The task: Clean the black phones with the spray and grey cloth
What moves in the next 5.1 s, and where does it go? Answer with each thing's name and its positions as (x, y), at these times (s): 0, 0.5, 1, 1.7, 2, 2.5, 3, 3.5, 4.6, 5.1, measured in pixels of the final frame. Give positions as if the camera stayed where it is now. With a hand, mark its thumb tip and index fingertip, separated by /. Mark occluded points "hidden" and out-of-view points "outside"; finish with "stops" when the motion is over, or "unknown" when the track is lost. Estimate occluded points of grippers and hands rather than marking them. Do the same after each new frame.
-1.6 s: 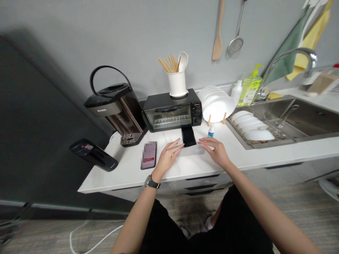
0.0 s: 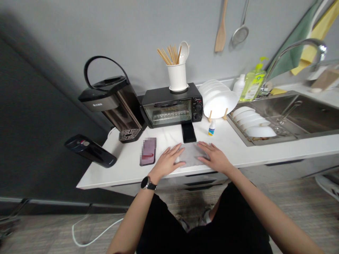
small white spray bottle: (212, 128) (212, 128) (207, 187) (237, 206) (241, 196) (216, 179) (206, 153) (202, 148) (209, 146) (202, 146)
left hand: (185, 164)/(186, 149) (181, 161)/(183, 152) (200, 182)/(196, 184) (177, 194)/(174, 206) (169, 166)/(167, 176) (178, 136)/(178, 142) stops
right hand: (200, 157)/(197, 145) (207, 128)/(211, 124) (199, 191)/(198, 187) (238, 208)/(234, 202) (235, 194)/(233, 195) (215, 169)/(208, 163) (201, 155)/(197, 144) (201, 150)/(195, 146) (217, 133)/(208, 148) (195, 146)/(198, 147)

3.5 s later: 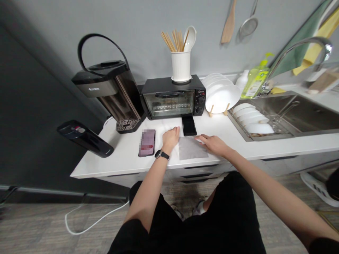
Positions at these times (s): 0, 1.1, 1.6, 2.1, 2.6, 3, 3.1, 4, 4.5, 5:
small white spray bottle: (202, 141) (212, 138) (202, 139) (202, 137) (202, 137) (207, 138) (207, 138) (221, 139) (216, 123) (213, 121)
left hand: (179, 128)/(177, 133) (179, 128)/(177, 133) (179, 128)/(177, 132) (179, 128)/(177, 133) (179, 128)/(178, 133) (195, 142)/(190, 140) (197, 145)/(194, 143) (196, 148)/(194, 140) (178, 138)/(180, 136) (182, 142)/(180, 137)
right hand: (200, 143)/(195, 139) (220, 126)/(210, 140) (195, 139)/(198, 141) (196, 138)/(198, 140) (196, 136)/(198, 136) (197, 143)/(201, 142) (197, 145)/(201, 144) (224, 128)/(217, 142) (210, 117)/(211, 122) (204, 138)/(204, 135)

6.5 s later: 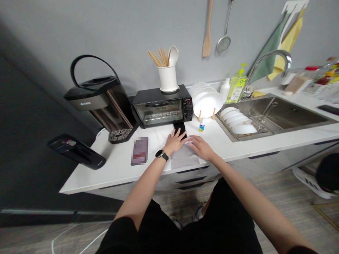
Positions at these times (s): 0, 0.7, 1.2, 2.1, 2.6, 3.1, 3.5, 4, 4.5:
black smartphone: (180, 128) (174, 134) (180, 129) (182, 130) (179, 126) stops
left hand: (188, 139)/(186, 132) (173, 142)/(167, 134) (179, 137)/(176, 126) (181, 137)/(178, 125) (179, 135)/(175, 121) (181, 135)/(175, 119) stops
right hand: (190, 145)/(186, 141) (191, 142)/(188, 142) (188, 119)/(183, 124) (188, 121)/(182, 124) (187, 119)/(180, 121) stops

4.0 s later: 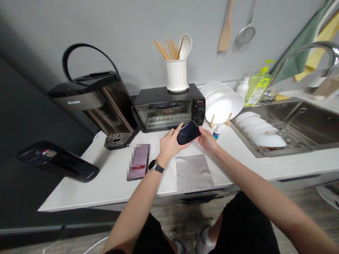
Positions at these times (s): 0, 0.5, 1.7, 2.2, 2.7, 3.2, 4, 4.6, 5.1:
grey cleaning cloth: (194, 173) (194, 173) (194, 173) (194, 173) (194, 173) (194, 173) (195, 174) (205, 158) (211, 162)
black smartphone: (188, 133) (188, 133) (166, 128) (179, 129) (187, 143) stops
translucent phone case with black rim: hidden (191, 136) (185, 138) (202, 145) (202, 145) (199, 148) (173, 170) (195, 167) (194, 168)
left hand: (189, 143)/(181, 123) (189, 145)/(183, 123) (174, 133)/(169, 120) (182, 136)/(176, 123) (189, 151)/(190, 136) (189, 145)/(188, 134) (172, 181)/(163, 162) (193, 179)/(190, 155) (189, 179)/(185, 154)
right hand: (198, 127)/(193, 129) (197, 128)/(193, 128) (195, 131)/(195, 125) (198, 129)/(196, 125) (197, 130)/(196, 127) (195, 132)/(194, 128) (201, 162)/(201, 158) (211, 164)/(208, 164) (198, 171)/(199, 160)

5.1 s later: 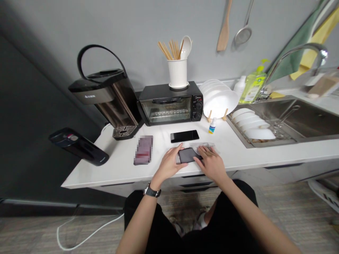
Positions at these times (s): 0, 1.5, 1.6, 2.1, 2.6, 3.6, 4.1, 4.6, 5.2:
grey cleaning cloth: (206, 150) (205, 148) (198, 148) (187, 155) (199, 150) (201, 145) (187, 154) (196, 151) (204, 147)
right hand: (195, 158)/(196, 149) (188, 155)/(196, 145) (183, 158)/(191, 146) (182, 168)/(181, 161) (198, 161)/(196, 153) (187, 153)/(194, 145) (177, 167)/(179, 162) (192, 164)/(190, 158) (201, 157)/(201, 149)

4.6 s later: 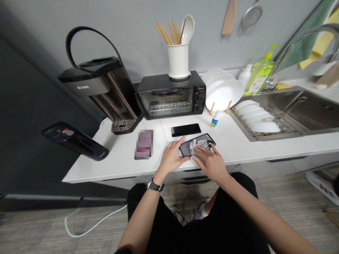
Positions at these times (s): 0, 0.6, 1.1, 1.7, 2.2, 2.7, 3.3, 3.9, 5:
grey cleaning cloth: (198, 145) (207, 141) (205, 140) (186, 145) (193, 147) (203, 144) (208, 143) (205, 139) (202, 144)
left hand: (190, 158)/(186, 136) (189, 157)/(187, 136) (189, 157)/(187, 137) (183, 156)/(185, 137) (189, 158)/(185, 136) stops
right hand: (194, 158)/(192, 152) (203, 151)/(203, 143) (199, 146)/(201, 140) (176, 155)/(180, 150) (190, 159)/(189, 156) (200, 155)/(199, 150) (204, 156)/(205, 148) (196, 146)/(200, 143) (201, 154)/(200, 149)

